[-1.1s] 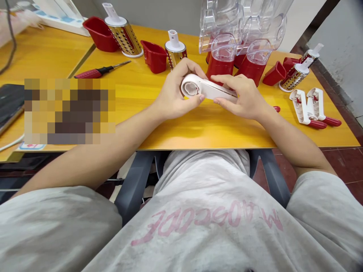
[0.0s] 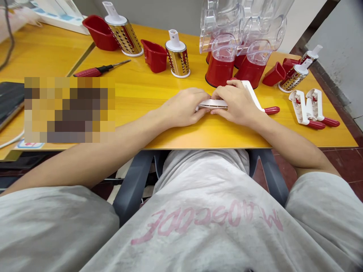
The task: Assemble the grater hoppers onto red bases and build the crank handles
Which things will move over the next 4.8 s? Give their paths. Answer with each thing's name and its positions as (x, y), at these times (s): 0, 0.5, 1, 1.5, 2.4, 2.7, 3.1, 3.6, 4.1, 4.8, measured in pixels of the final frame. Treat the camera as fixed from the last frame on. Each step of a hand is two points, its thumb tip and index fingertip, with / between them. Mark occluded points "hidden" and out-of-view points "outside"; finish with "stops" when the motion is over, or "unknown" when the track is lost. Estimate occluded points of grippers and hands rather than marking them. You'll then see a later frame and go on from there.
white crank handle with red grip: (214, 104) (214, 105) (214, 104) (209, 97) (208, 100) (209, 100) (213, 98) (214, 102) (214, 101) (208, 100)
left hand: (205, 109)/(205, 108) (206, 109)/(207, 108) (210, 111)/(207, 109) (212, 109)/(210, 104) (204, 114)/(208, 110) (213, 110)/(209, 109) (212, 104)/(210, 104) (211, 108)/(209, 109) (211, 108)/(211, 107) (212, 94)/(211, 92)
right hand: (212, 110)/(211, 102) (210, 111)/(212, 104) (209, 111)/(211, 104) (212, 104)/(206, 92) (215, 109)/(208, 101) (216, 108)/(209, 102) (213, 110)/(207, 94) (214, 108)/(210, 99) (213, 107)/(210, 99) (221, 104)/(216, 77)

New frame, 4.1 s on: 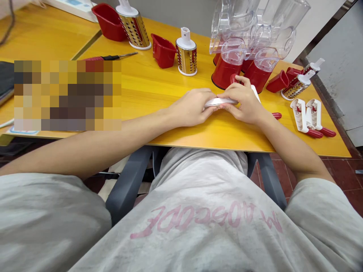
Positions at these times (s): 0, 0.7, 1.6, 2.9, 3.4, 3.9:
white crank handle with red grip: (219, 102) (214, 100) (218, 100) (212, 78) (213, 84) (214, 103)
left hand: (215, 109)/(215, 107) (219, 95)/(217, 93) (214, 108)/(214, 101) (219, 102)/(218, 99) (222, 104)/(213, 93) (217, 110)/(214, 98)
right hand: (218, 108)/(214, 100) (227, 106)/(223, 79) (220, 105)/(223, 98) (246, 96)/(240, 67) (219, 98)/(219, 92) (220, 109)/(217, 103)

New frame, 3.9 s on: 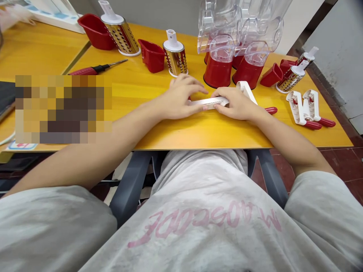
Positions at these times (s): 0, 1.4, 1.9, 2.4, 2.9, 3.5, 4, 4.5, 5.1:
white crank handle with red grip: (208, 103) (214, 92) (209, 94) (206, 100) (207, 95) (208, 101) stops
left hand: (210, 110)/(207, 98) (210, 102)/(207, 80) (207, 98)/(198, 93) (207, 110)/(199, 103) (212, 102)/(200, 95) (205, 109)/(197, 104) (209, 108)/(202, 107) (208, 107)/(202, 108) (215, 109)/(205, 105)
right hand: (215, 108)/(211, 102) (215, 87)/(217, 89) (212, 102)/(210, 97) (208, 104)/(209, 101) (209, 98)/(209, 95) (212, 103)/(210, 101) stops

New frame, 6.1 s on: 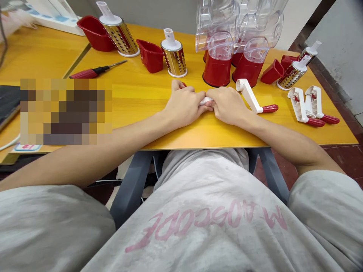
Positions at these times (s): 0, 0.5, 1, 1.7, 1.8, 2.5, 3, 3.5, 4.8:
white crank handle with red grip: (206, 100) (205, 100) (208, 94) (207, 97) (207, 95) (216, 81) (227, 60) (224, 75) (247, 98)
left hand: (208, 104)/(202, 104) (208, 104)/(202, 104) (206, 96)/(200, 99) (205, 100)/(201, 102) (206, 99)/(201, 100) (201, 75)/(195, 80) (206, 103)/(206, 100) (211, 110)/(210, 89) (216, 105)/(226, 84)
right hand: (210, 101)/(208, 101) (210, 100)/(208, 102) (207, 100)/(205, 97) (212, 98)/(209, 101) (213, 97)/(210, 97) (222, 83)/(219, 93) (217, 105)/(200, 89) (217, 95)/(214, 76) (267, 107)/(261, 95)

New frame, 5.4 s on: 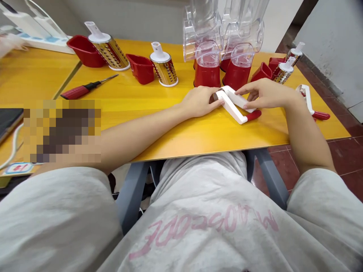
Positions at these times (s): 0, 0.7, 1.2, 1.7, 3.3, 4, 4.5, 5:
white crank handle with red grip: (231, 107) (234, 109) (236, 116) stops
white crank handle with red grip: (238, 100) (260, 106) stops
open white crank handle with red grip: (290, 105) (290, 105) (290, 105) (288, 103) (195, 84) (195, 84) (187, 72) (184, 69)
white plastic crank cover: hidden hidden hidden hidden hidden (245, 72) (201, 72) (203, 81)
left hand: (223, 102)/(222, 97) (224, 104)/(220, 95) (203, 112)/(207, 97) (164, 47)/(163, 81) (190, 67)/(198, 83) (187, 61)/(204, 81) (187, 63)/(190, 67) (192, 65)/(185, 68)

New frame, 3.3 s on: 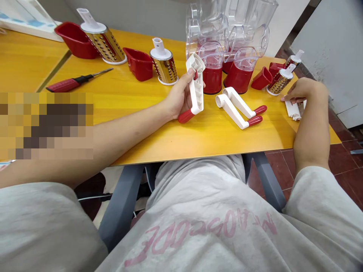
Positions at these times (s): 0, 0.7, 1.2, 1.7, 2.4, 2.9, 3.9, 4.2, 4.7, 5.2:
open white crank handle with red grip: (196, 85) (196, 84) (189, 72) (186, 69) (191, 70) (202, 79) (203, 85) stops
white plastic crank cover: hidden (247, 76) (202, 73) (205, 82) (219, 67) (214, 70) (214, 84) stops
left hand: (191, 67)/(198, 83) (189, 60)/(204, 82) (189, 62)/(191, 66) (195, 66)/(185, 67) (191, 77)/(186, 61) unknown
right hand: (281, 100)/(288, 98) (244, 46)/(249, 57) (205, 71)/(217, 75) (201, 90)/(197, 82) (217, 80)/(206, 56) (212, 85)/(207, 67) (211, 96)/(205, 81) (209, 97)/(204, 80) (210, 96)/(202, 78) (211, 96)/(202, 74)

